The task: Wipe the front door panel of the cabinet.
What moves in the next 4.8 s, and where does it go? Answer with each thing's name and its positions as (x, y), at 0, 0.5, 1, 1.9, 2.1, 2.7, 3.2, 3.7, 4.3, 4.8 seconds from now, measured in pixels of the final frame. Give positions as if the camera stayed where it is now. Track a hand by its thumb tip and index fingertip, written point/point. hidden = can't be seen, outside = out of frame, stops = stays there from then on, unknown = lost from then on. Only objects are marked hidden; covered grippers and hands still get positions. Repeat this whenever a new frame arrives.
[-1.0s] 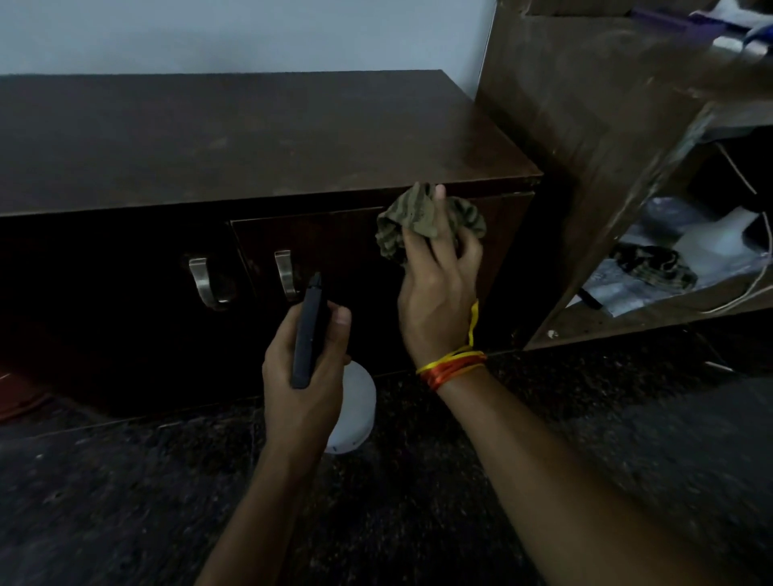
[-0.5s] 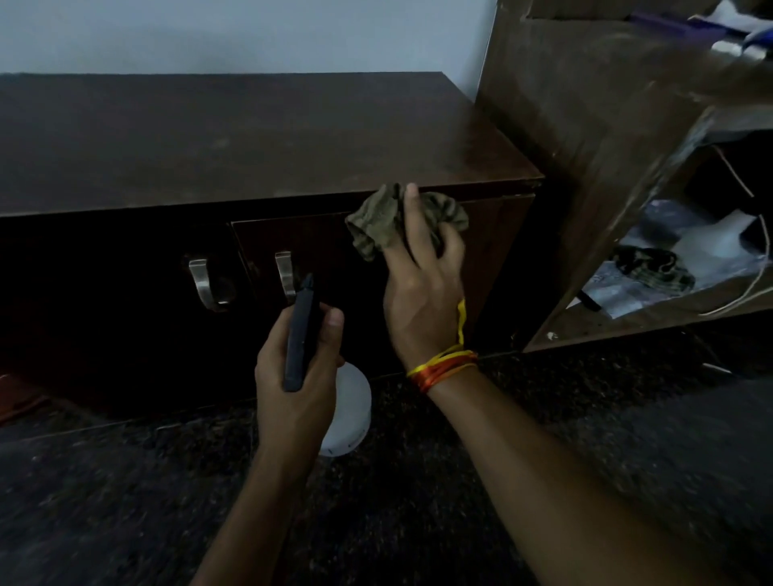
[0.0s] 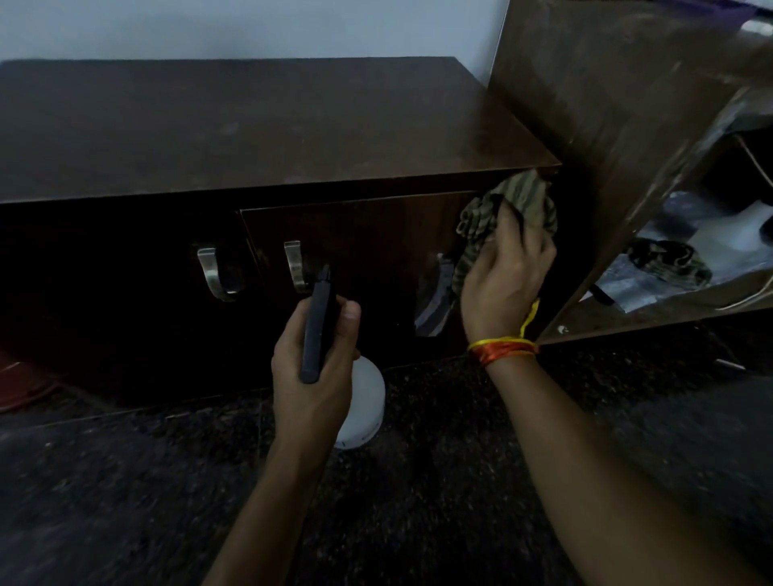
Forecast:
white spray bottle with black trigger: (338, 366) (344, 367) (345, 365) (328, 373) (326, 368) (324, 367) (318, 366) (325, 365) (321, 366) (276, 379)
green striped cloth: (505, 220) (484, 230) (455, 260) (432, 284) (427, 296) (425, 321) (419, 323) (436, 295) (463, 311) (375, 367)
left hand: (353, 311)/(357, 312) (361, 314)/(362, 312) (361, 315)/(363, 309) (342, 319)/(344, 314) (341, 317)/(341, 311) (337, 317)/(339, 315) (329, 318)/(330, 313) (338, 316)/(338, 314) (333, 317)/(337, 324) (285, 329)/(292, 333)
right hand: (498, 242)/(500, 204) (478, 253)/(481, 232) (452, 273)/(453, 259) (429, 302)/(428, 292) (424, 306)/(425, 301) (420, 336)/(422, 324) (413, 339)/(418, 327) (433, 310)/(438, 292) (465, 323)/(481, 303) (395, 361)/(408, 356)

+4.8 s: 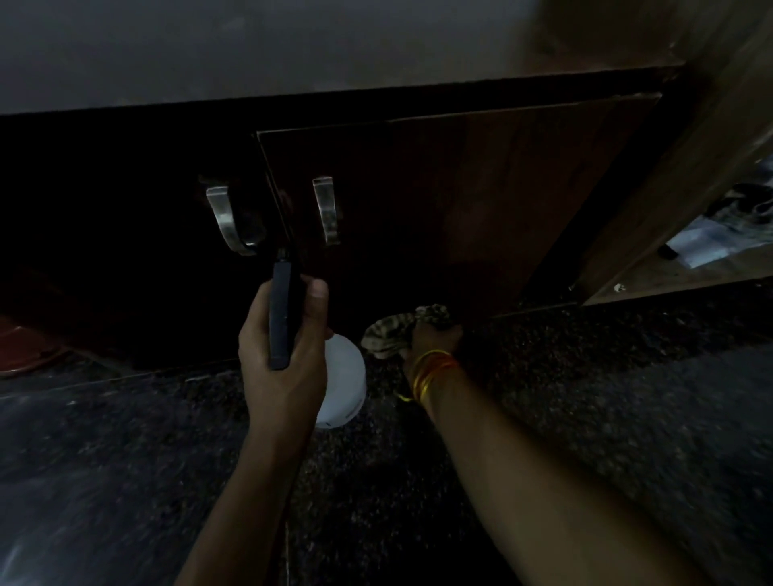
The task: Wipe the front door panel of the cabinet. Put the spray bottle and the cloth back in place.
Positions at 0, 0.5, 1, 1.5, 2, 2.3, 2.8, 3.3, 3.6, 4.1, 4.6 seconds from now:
white spray bottle with black trigger: (309, 347) (317, 341) (376, 325) (397, 319) (361, 293) (230, 264) hidden hidden hidden hidden outside
green striped cloth: (405, 329) (460, 315) (547, 235) (615, 142) (510, 185) (471, 163) outside outside hidden hidden outside
left hand: (317, 288)/(324, 293) (323, 281)/(331, 278) (389, 262)/(391, 264) (413, 255)/(409, 249) (366, 181)/(373, 197) outside/(187, 25) unknown
right hand: (427, 323)/(440, 317) (472, 309)/(483, 301) (547, 247)/(567, 224) (624, 144)/(650, 112) (515, 195)/(529, 165) (497, 159)/(507, 111) outside outside unknown

